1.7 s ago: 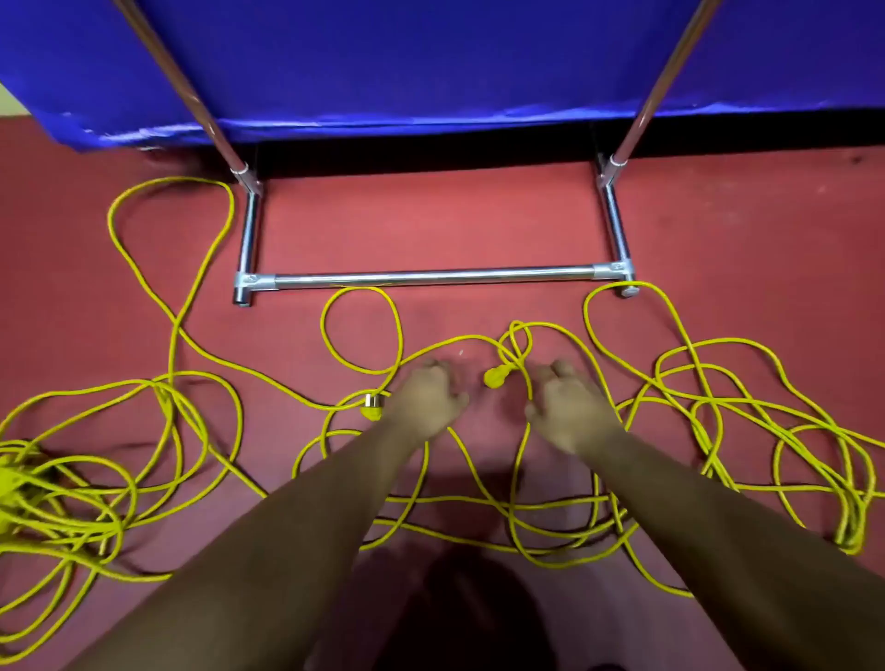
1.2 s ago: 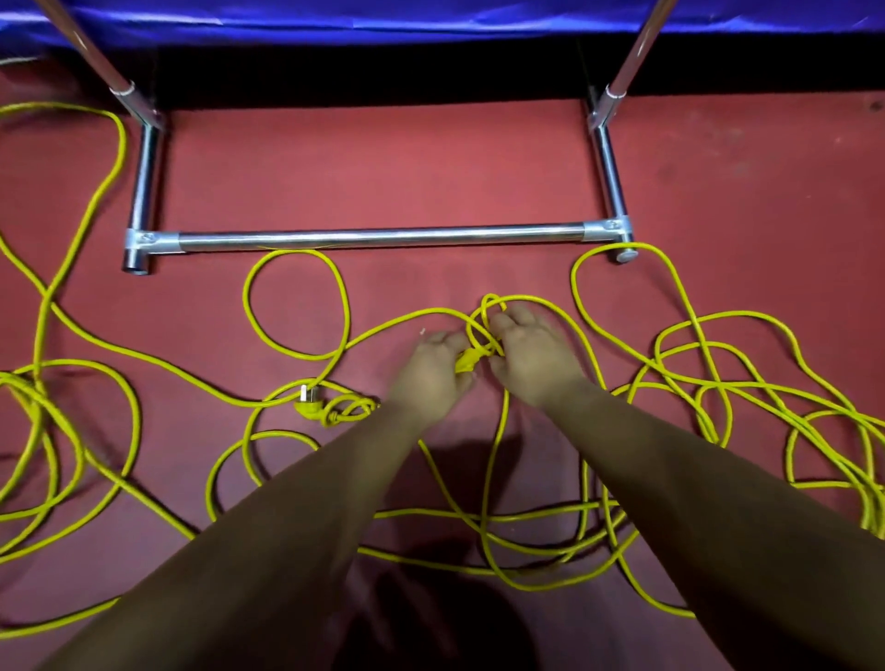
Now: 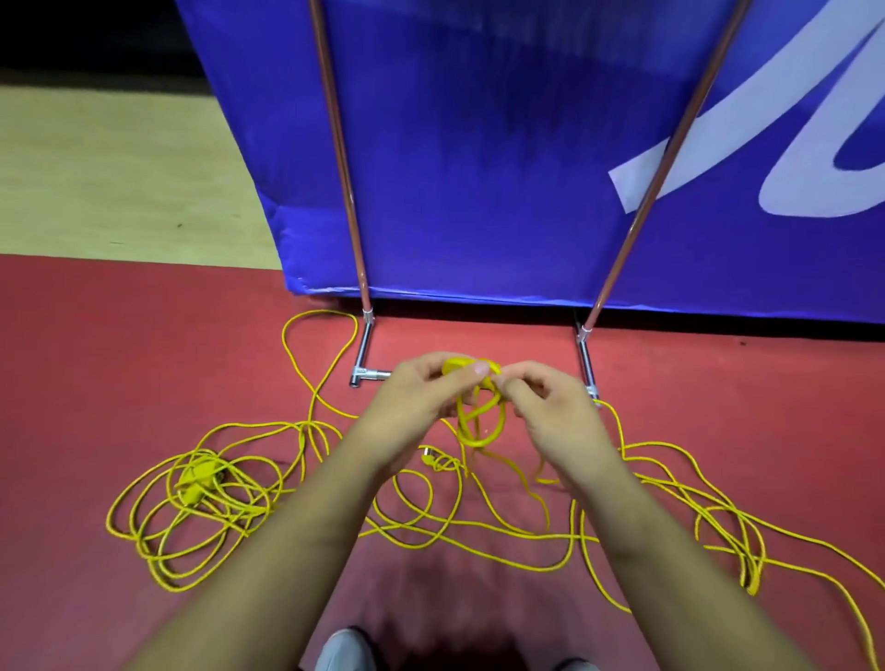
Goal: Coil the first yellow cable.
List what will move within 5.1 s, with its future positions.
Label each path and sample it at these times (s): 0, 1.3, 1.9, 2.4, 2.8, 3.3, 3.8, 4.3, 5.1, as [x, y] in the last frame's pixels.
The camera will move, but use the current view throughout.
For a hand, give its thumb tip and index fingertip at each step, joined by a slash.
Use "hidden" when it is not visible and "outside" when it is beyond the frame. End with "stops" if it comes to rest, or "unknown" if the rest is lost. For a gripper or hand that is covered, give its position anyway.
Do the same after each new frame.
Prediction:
yellow extension cable: [478, 394] [475, 395] [458, 383] [461, 419] [470, 385] [460, 365] [439, 342] [437, 312] [428, 403]
left hand: [492, 372]/[491, 372] [462, 367]/[461, 317] [425, 347]/[444, 344] [459, 377]/[456, 394] [389, 376]/[403, 380] [457, 383]/[477, 401] [407, 362]/[425, 365] [392, 331]/[423, 319] [433, 379]/[447, 412]
right hand: [496, 379]/[487, 384] [495, 373]/[485, 372] [468, 396]/[463, 374] [457, 434]/[467, 434] [556, 369]/[542, 379] [520, 348]/[506, 357] [550, 374]/[548, 386] [563, 400]/[560, 413] [464, 376]/[465, 397]

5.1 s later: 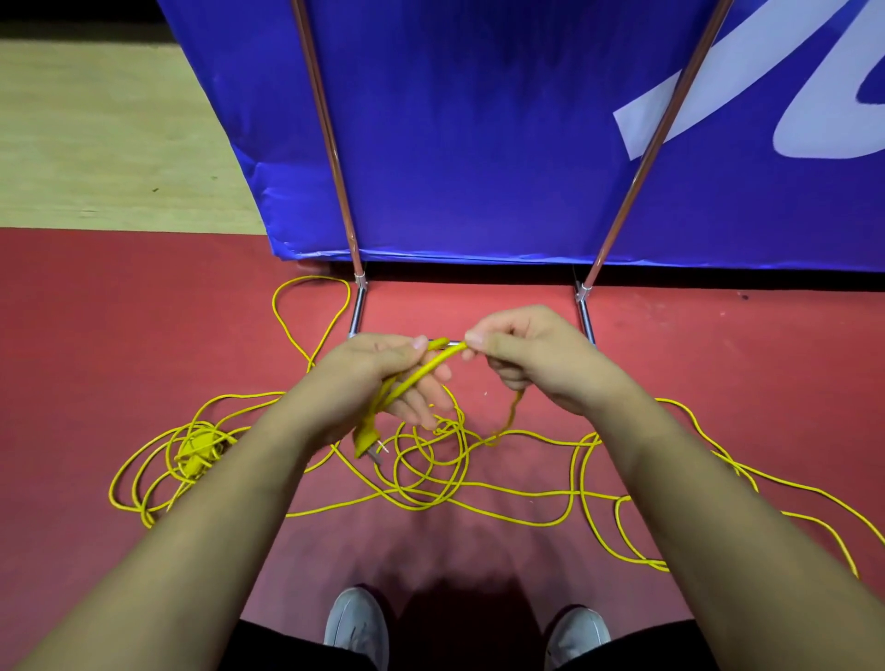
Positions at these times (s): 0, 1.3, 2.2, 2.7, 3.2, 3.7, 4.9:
yellow extension cable: [426, 368] [411, 374] [418, 382] [413, 400] [420, 343] [417, 356] [418, 381]
left hand: [430, 343]/[447, 377] [404, 355]/[410, 393] [426, 381]/[435, 410] [377, 332]/[388, 364] [412, 331]/[407, 366] [400, 351]/[402, 389] [351, 292]/[354, 326]
right hand: [463, 338]/[466, 361] [485, 373]/[493, 386] [461, 369]/[460, 382] [497, 385]/[504, 395] [464, 359]/[457, 328] [479, 361]/[468, 358] [518, 375]/[526, 375]

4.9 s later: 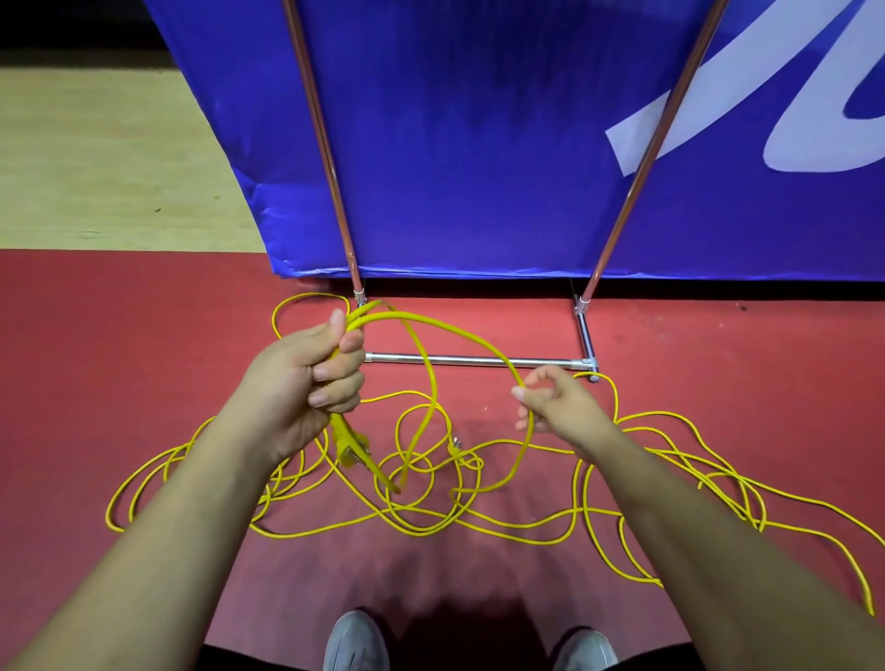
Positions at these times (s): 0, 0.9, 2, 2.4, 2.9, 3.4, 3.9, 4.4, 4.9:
yellow extension cable: [415, 401] [400, 388] [374, 427] [376, 418] [390, 430] [378, 439] [397, 409] [401, 410] [381, 407]
left hand: [347, 315]/[349, 349] [399, 363]/[397, 390] [411, 388]/[416, 419] [378, 367]/[379, 392] [397, 376]/[403, 401] [414, 410]/[416, 439] [355, 340]/[355, 366] [341, 325]/[339, 356] [379, 354]/[375, 381]
right hand: [516, 393]/[524, 393] [496, 380]/[488, 389] [429, 404]/[422, 409] [492, 399]/[490, 401] [440, 392]/[450, 398] [447, 405]/[453, 412] [516, 383]/[525, 399] [521, 366]/[522, 379] [506, 442]/[514, 449]

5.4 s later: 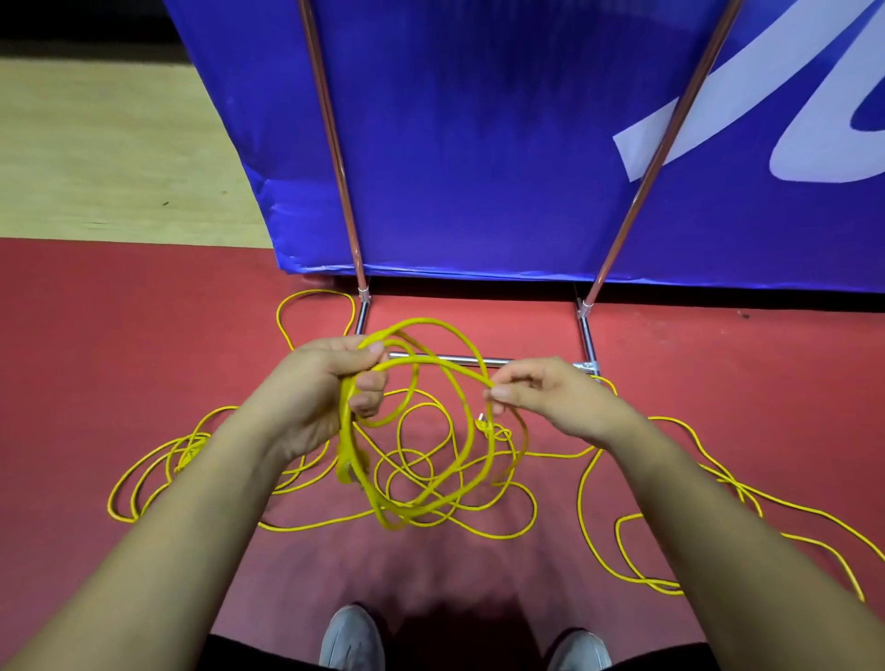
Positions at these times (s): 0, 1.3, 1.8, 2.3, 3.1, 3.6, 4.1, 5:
yellow extension cable: [408, 422] [413, 441] [381, 432] [364, 427] [406, 425] [379, 389] [382, 422] [406, 446]
left hand: [389, 353]/[390, 358] [402, 371]/[401, 390] [424, 392]/[419, 421] [407, 379]/[403, 411] [384, 343]/[385, 368] [336, 300]/[356, 325] [412, 364]/[415, 392] [404, 364]/[406, 385]
right hand: [487, 392]/[491, 404] [476, 394]/[489, 407] [451, 391]/[444, 389] [502, 379]/[503, 388] [499, 403]/[508, 413] [494, 412]/[504, 414] [431, 390]/[434, 397] [449, 386]/[462, 402]

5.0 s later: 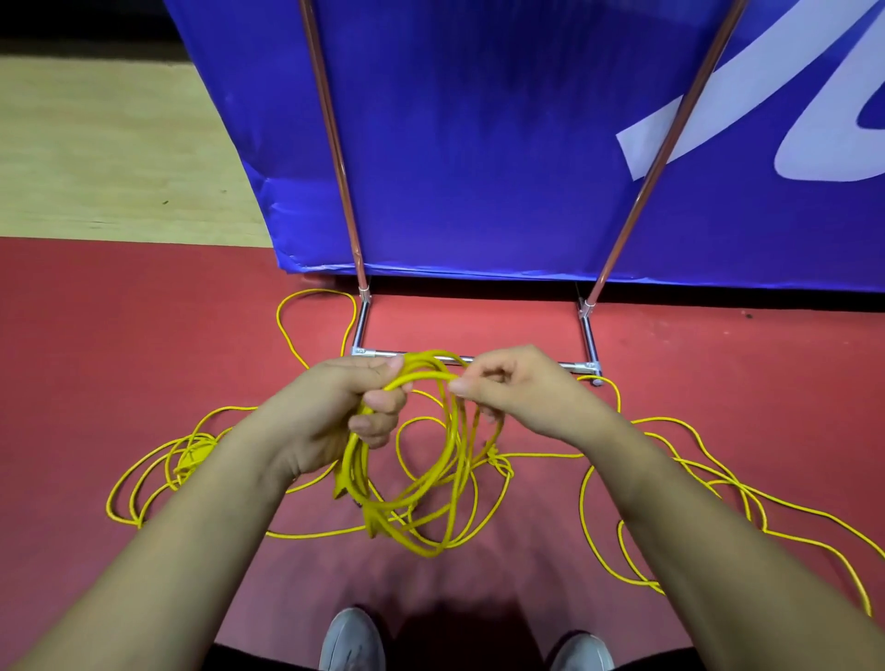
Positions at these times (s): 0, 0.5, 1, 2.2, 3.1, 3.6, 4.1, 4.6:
yellow extension cable: [408, 450] [368, 437] [379, 440] [367, 443] [407, 353] [402, 306] [367, 315] [389, 385]
left hand: [406, 365]/[408, 387] [407, 386]/[414, 408] [410, 374]/[412, 396] [381, 382]/[396, 401] [368, 248]/[372, 269] [381, 148]/[376, 178] [333, 172]/[331, 206] [367, 283]/[392, 314]
right hand: [452, 388]/[465, 405] [454, 402]/[456, 409] [482, 396]/[487, 412] [480, 384]/[483, 404] [529, 250]/[510, 260] [625, 220]/[620, 255] [590, 353]/[584, 367] [576, 335]/[566, 337]

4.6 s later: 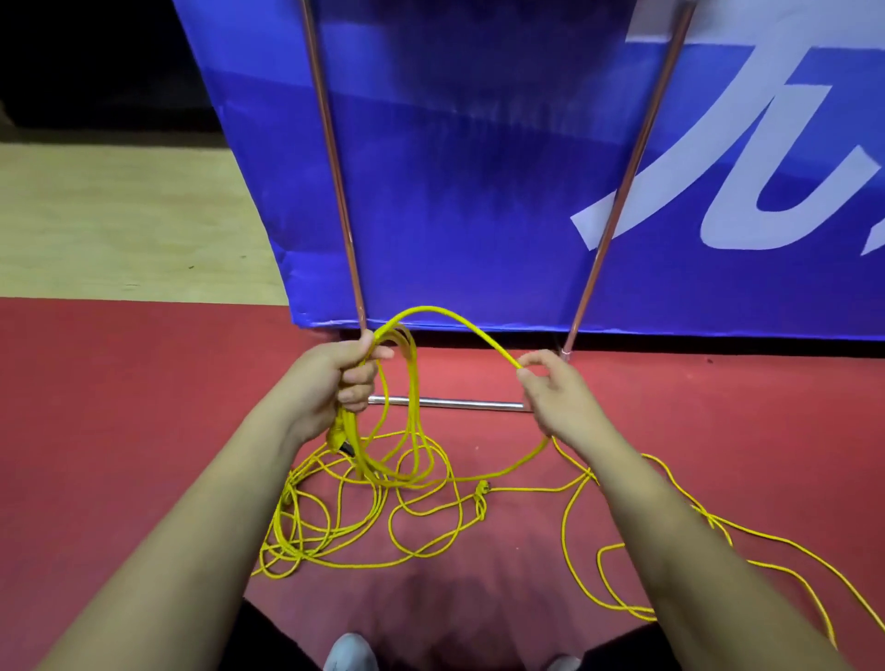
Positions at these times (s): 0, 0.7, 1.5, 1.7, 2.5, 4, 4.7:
yellow extension cable: [387, 408] [380, 422] [393, 448] [372, 440] [351, 440] [364, 437] [386, 445]
left hand: [373, 337]/[389, 357] [366, 361]/[365, 374] [410, 397]/[406, 407] [398, 401]/[391, 408] [380, 403]/[388, 411] [388, 401]/[393, 404] [389, 399]/[392, 407]
right hand: [523, 372]/[514, 373] [488, 404]/[486, 416] [441, 412]/[444, 415] [459, 403]/[460, 404] [432, 419]/[427, 426] [478, 389]/[470, 394] [473, 400]/[477, 407]

